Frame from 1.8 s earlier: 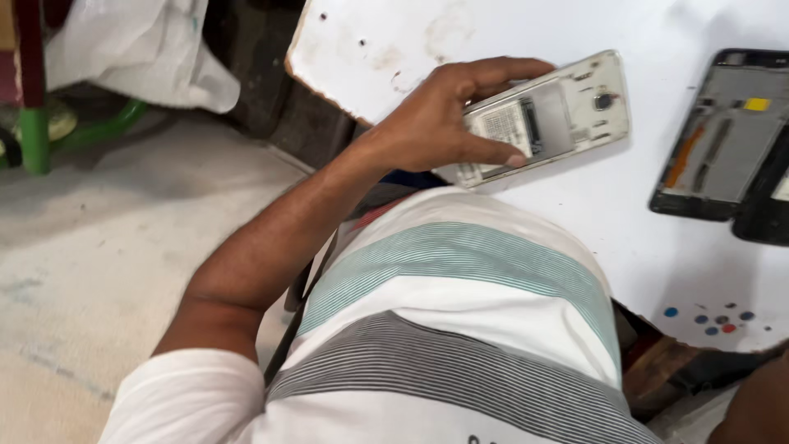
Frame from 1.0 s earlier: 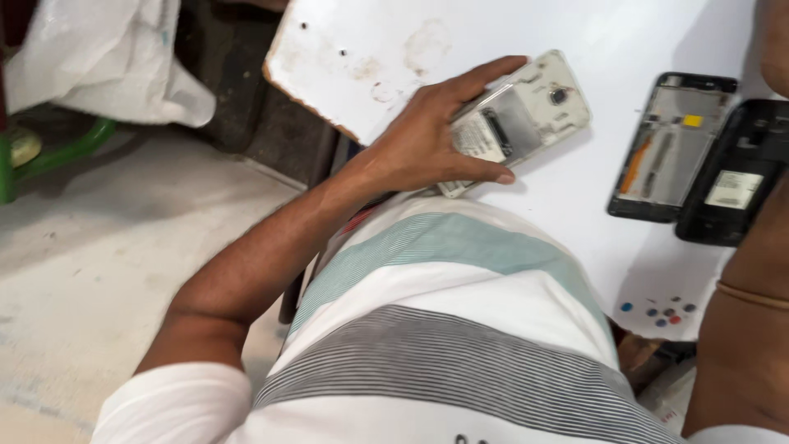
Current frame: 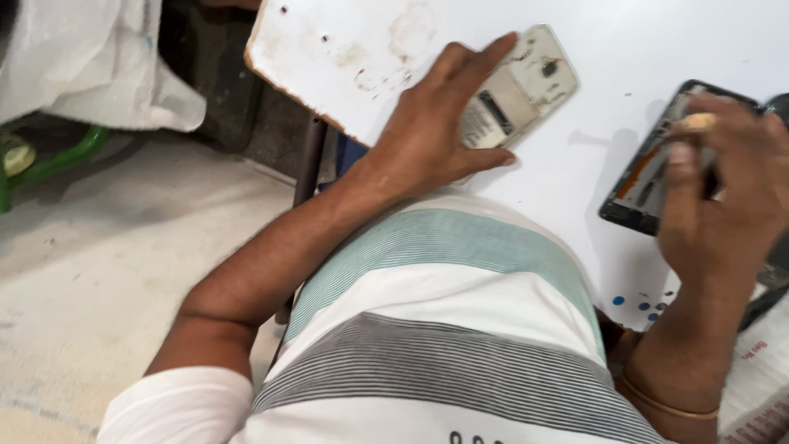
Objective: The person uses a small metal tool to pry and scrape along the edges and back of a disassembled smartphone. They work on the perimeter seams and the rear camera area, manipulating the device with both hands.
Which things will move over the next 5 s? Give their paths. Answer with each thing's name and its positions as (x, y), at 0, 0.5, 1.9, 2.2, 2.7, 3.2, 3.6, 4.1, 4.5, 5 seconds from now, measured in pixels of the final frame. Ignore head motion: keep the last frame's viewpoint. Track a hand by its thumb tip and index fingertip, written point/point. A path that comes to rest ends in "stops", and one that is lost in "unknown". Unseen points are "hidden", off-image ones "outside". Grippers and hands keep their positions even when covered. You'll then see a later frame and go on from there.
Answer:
white smartphone with back cover removed: (505, 105) (522, 98) (527, 100) (528, 101) (525, 97) stops
small copper-colored screwdriver: (684, 127) (637, 103) (620, 96) (618, 96) (603, 102) (598, 92) (593, 90) (594, 83) (591, 84) (602, 79)
gray phone frame with yellow sticker: (660, 160) (674, 168) stops
black phone housing with white label: (778, 113) (716, 201) stops
left hand: (511, 164)/(512, 37) (513, 153)/(521, 33) (517, 154)/(528, 38) (518, 157)/(528, 38) (518, 159)/(524, 36) (519, 158)/(520, 34) stops
right hand: (692, 146)/(688, 145) (604, 112)/(627, 101) (597, 99)/(679, 84) (597, 101)/(678, 87) (569, 103)/(643, 88) (562, 95)/(635, 74) (552, 99)/(627, 72) (562, 94)/(633, 66) (551, 95)/(630, 62) (564, 95)/(648, 56)

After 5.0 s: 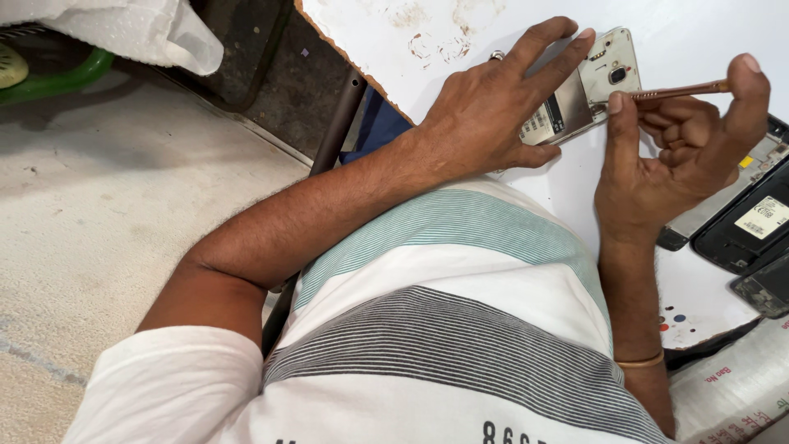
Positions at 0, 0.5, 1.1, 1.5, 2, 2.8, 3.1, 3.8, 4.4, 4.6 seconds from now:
small copper-colored screwdriver: (668, 92) (667, 93) (665, 97) (666, 98) (670, 97) (664, 104) (674, 100) (681, 102) (737, 121) (742, 123)
left hand: (548, 161)/(584, 36) (546, 167)/(582, 35) (549, 166)/(588, 38) (549, 168)/(585, 41) (550, 167)/(586, 40) (550, 168)/(588, 41) (549, 168)/(587, 41) (549, 170)/(586, 44) (541, 110)/(590, 89) (516, 101)/(580, 86)
right hand: (618, 103)/(731, 76) (618, 112)/(732, 74) (610, 109)/(728, 75) (615, 109)/(732, 83) (623, 115)/(736, 87) (619, 110)/(722, 87) (625, 102)/(732, 84) (637, 108)/(748, 90) (690, 129)/outside (694, 132)/outside

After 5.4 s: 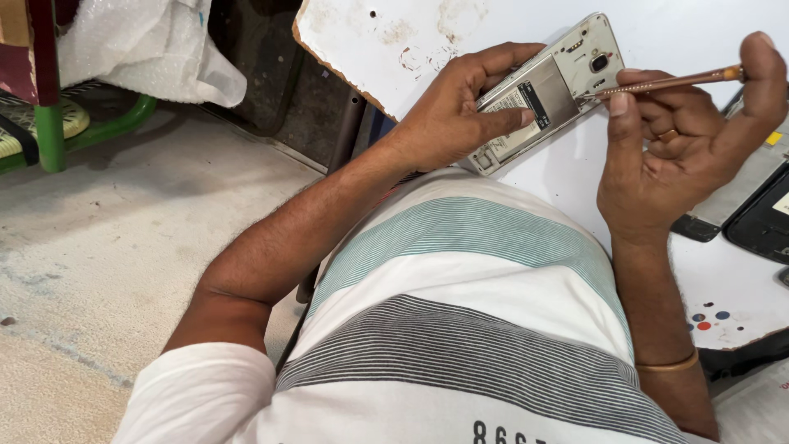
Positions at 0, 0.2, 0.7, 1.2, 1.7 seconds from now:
small copper-colored screwdriver: (666, 83) (661, 83) (654, 84) (633, 94) (640, 94)
right hand: (624, 96)/(742, 63) (621, 98)/(736, 65) (619, 99)/(729, 69) (598, 99)/(681, 75) (601, 97)/(688, 70)

